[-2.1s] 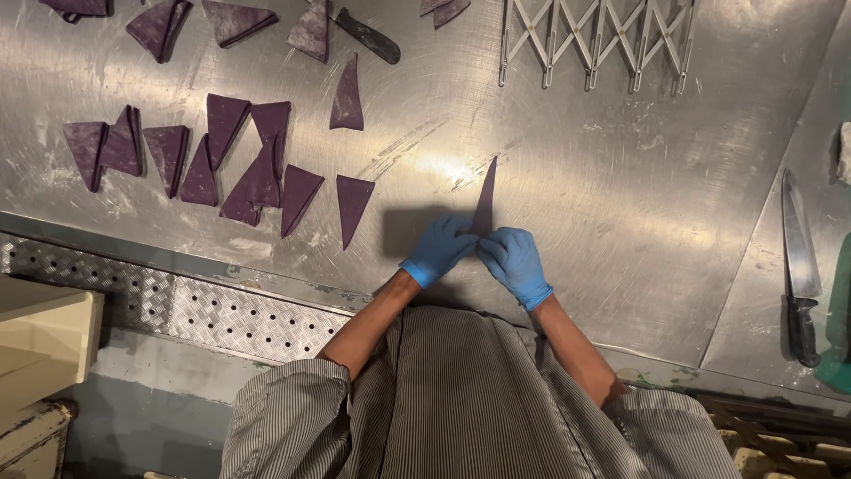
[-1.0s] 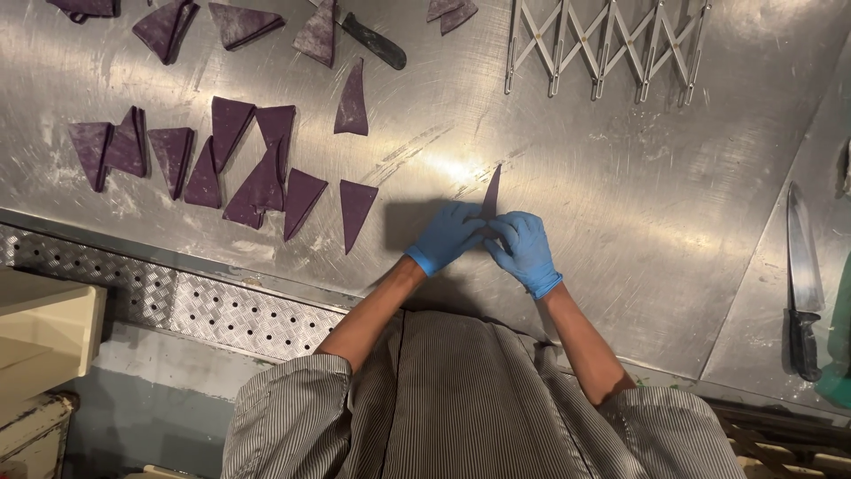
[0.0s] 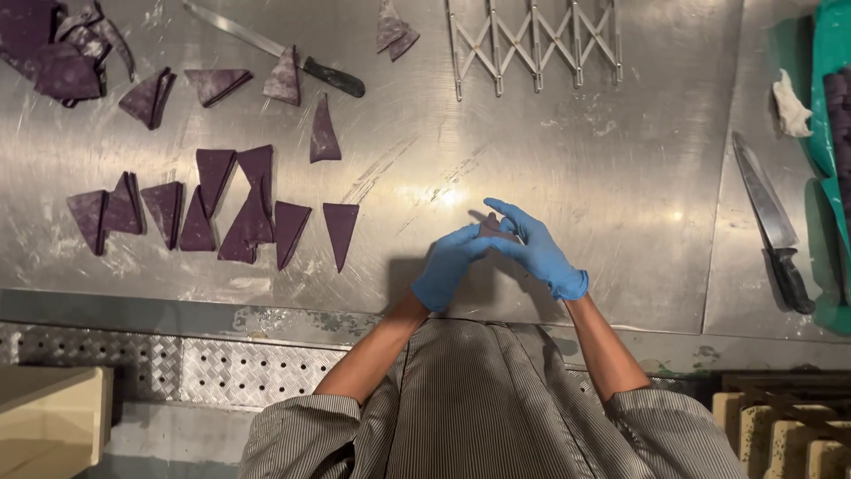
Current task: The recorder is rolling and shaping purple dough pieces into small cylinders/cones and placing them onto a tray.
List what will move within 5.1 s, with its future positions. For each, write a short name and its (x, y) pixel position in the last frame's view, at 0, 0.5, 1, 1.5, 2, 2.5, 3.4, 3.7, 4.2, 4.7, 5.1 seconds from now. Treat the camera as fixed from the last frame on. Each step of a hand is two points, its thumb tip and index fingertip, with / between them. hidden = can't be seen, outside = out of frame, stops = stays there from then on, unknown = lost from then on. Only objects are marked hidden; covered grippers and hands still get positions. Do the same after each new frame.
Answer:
purple dough piece: (493, 230) (511, 241) (588, 248) (670, 242) (695, 245) (693, 237) (752, 192) outside outside hidden hidden
purple dough piece: (340, 229) (340, 229) (340, 229) (340, 229) (340, 229) (340, 229) (340, 229) (340, 229) (340, 229) (340, 229) (344, 254)
left hand: (483, 234)/(498, 228) (505, 253)/(517, 242) (591, 255)/(603, 262) (669, 259)/(674, 243) (694, 252)/(685, 230) (690, 245)/(681, 228) (670, 221)/(640, 206) (602, 229)/(582, 218) (589, 227)/(580, 214) (354, 221)/(335, 199) (330, 218)/(327, 214)
right hand: (491, 241)/(490, 201) (518, 255)/(513, 216) (595, 254)/(588, 222) (681, 260)/(678, 227) (713, 251)/(708, 218) (709, 244)/(708, 211) (742, 221)/(738, 214) outside outside (739, 220)/(753, 213) (629, 243)/(632, 233)

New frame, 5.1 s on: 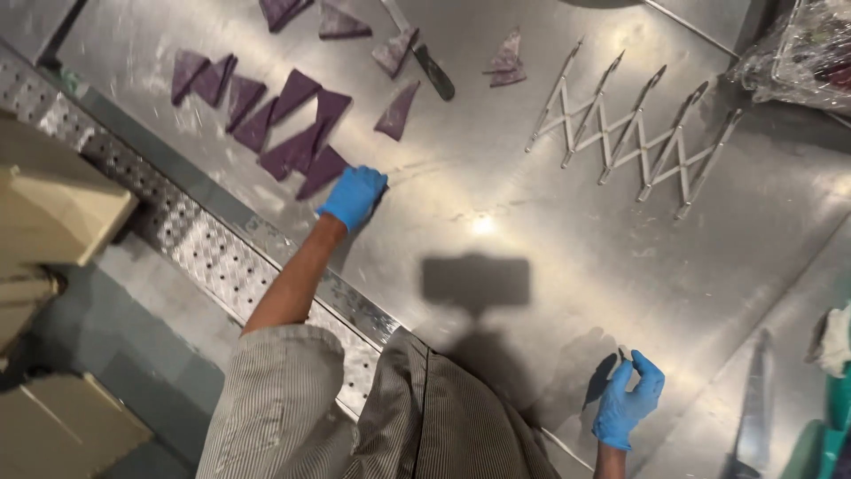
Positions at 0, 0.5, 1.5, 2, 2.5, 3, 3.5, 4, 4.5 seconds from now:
purple dough piece: (384, 224) (364, 252) (484, 312) (480, 296) (480, 322) (473, 312) (476, 302) (493, 279) (490, 282)
left hand: (380, 190)/(379, 185) (369, 263)/(366, 260) (472, 329)/(471, 325) (480, 321)/(485, 313) (473, 333)/(487, 336) (465, 375)/(474, 352) (465, 369)/(479, 335) (471, 375)/(484, 338) (475, 376)/(490, 336)
right hand: (628, 362)/(636, 355) (489, 335)/(489, 323) (494, 294)/(487, 290) (507, 311)/(508, 297) (487, 300)/(474, 300) (483, 295)/(474, 290) (486, 287)/(478, 285) (519, 224)/(508, 227) (538, 190)/(529, 193)

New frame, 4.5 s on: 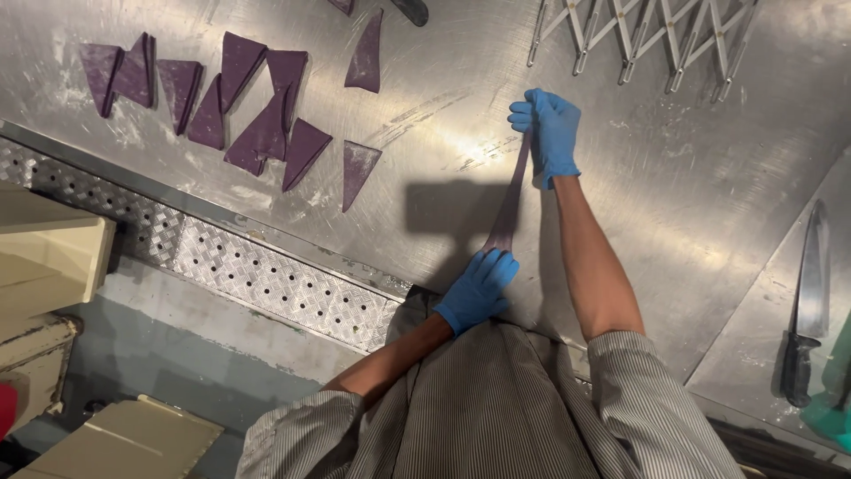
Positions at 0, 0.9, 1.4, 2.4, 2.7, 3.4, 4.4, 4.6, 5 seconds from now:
purple dough piece: (508, 210) (496, 226) (499, 223) (496, 230) (496, 229) (498, 229) (496, 221) (498, 216) (490, 218)
left hand: (509, 305)/(516, 263) (457, 260)/(471, 251) (482, 252)/(482, 238) (478, 313)/(483, 272) (476, 311)/(479, 270) (479, 319)/(481, 272) (489, 311)/(490, 260) (489, 297)/(492, 253) (476, 259)/(484, 238)
right hand: (536, 92)/(525, 97) (508, 275)/(508, 264) (499, 262)/(507, 254) (486, 305)/(494, 270) (484, 301)/(492, 266) (481, 305)/(492, 273) (487, 286)/(491, 257) (492, 276)/(495, 246) (495, 261)/(497, 249)

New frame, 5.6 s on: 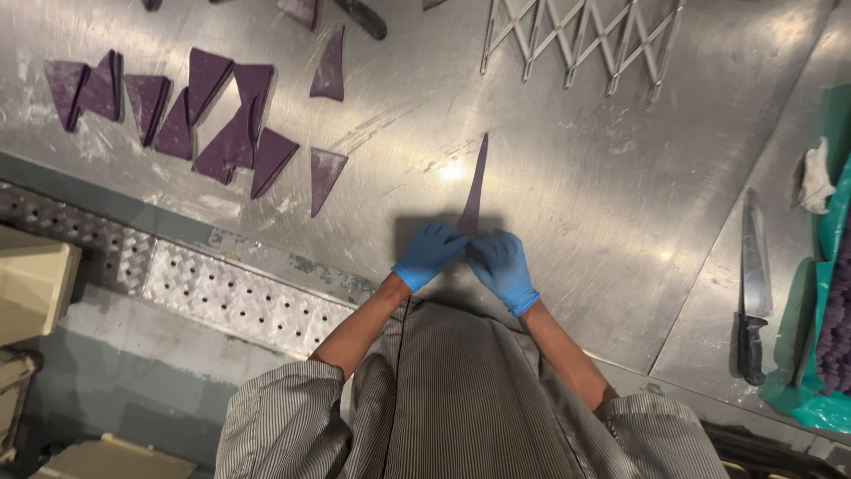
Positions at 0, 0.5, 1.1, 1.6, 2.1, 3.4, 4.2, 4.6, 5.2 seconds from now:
purple dough piece: (469, 217) (474, 213) (475, 210) (476, 211) (479, 210) (498, 198) (524, 226) (533, 242) (615, 266)
left hand: (456, 249)/(465, 241) (453, 245)/(468, 234) (464, 249)/(469, 225) (465, 240)/(468, 221) (470, 238)/(472, 220) (483, 195)/(504, 190) (516, 242)/(531, 219) (522, 253)/(538, 236) (602, 276)/(621, 257)
right hand: (472, 257)/(475, 238) (471, 257)/(475, 235) (472, 249)/(474, 236) (475, 245)/(477, 230) (478, 237)/(480, 222) (502, 207)/(508, 156) (534, 248)/(537, 195) (547, 257)/(556, 207) (629, 281)/(644, 234)

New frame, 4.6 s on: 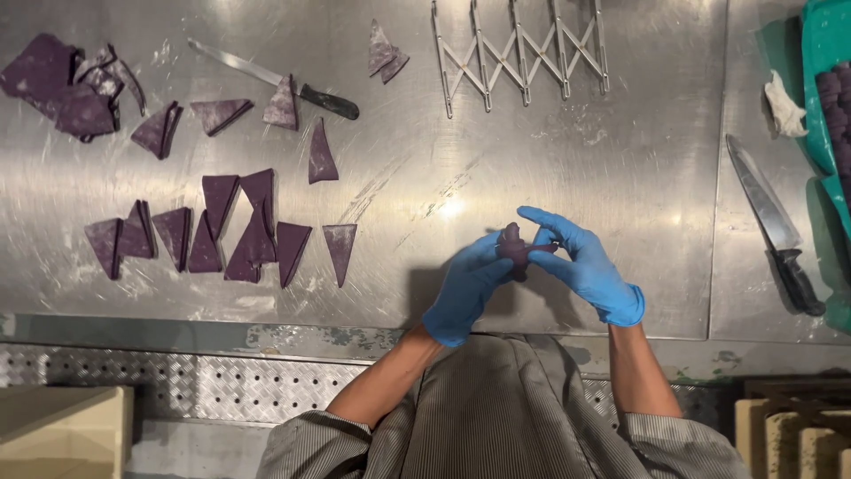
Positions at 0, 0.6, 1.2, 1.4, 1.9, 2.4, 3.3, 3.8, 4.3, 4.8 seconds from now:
purple dough piece: (513, 250) (599, 248) (737, 233) (756, 229) (824, 148) outside hidden hidden hidden hidden
flour-dusted purple dough triangle: (339, 247) (339, 247) (339, 247) (339, 247) (339, 247) (339, 247) (339, 247) (346, 248) (353, 248) (421, 250)
left hand: (507, 264)/(518, 244) (591, 262)/(603, 239) (734, 242)/(728, 217) (743, 234)/(740, 219) (703, 184)/(689, 179) (597, 193)/(597, 190) (488, 233)/(466, 222) (346, 226)/(342, 206) (367, 234)/(359, 228) (434, 277)/(440, 262)
right hand: (529, 259)/(520, 213) (616, 258)/(611, 211) (756, 236)/(751, 199) (776, 230)/(771, 191) (815, 170)/(809, 170) outside outside (634, 209)/(630, 210) (537, 243)/(536, 239) (452, 244)/(426, 257)

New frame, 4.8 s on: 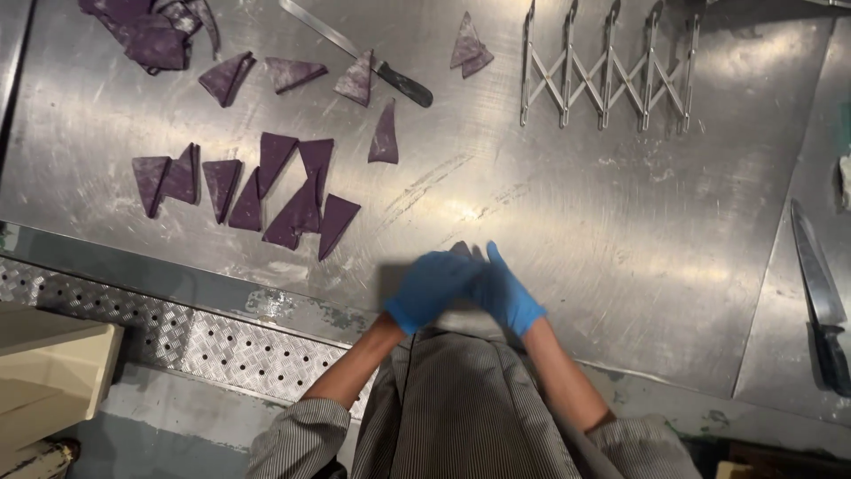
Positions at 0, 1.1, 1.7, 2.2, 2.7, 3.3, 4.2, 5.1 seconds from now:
flour-dusted purple dough triangle: (463, 251) (475, 266) (471, 256) (474, 232) (471, 221) (468, 238) (472, 251) (471, 248)
left hand: (465, 281)/(475, 268) (457, 288)/(462, 280) (495, 329)/(481, 281) (497, 331)/(487, 281) (500, 334)/(487, 286) (454, 305)/(457, 281) (463, 281)/(460, 271) (460, 287)/(457, 282)
right hand: (487, 252)/(456, 259) (479, 249)/(468, 250) (472, 249)/(463, 251) (484, 178)/(476, 182) (491, 110)/(482, 122) (488, 276)/(490, 253) (480, 287)/(482, 279) (477, 289)/(482, 278)

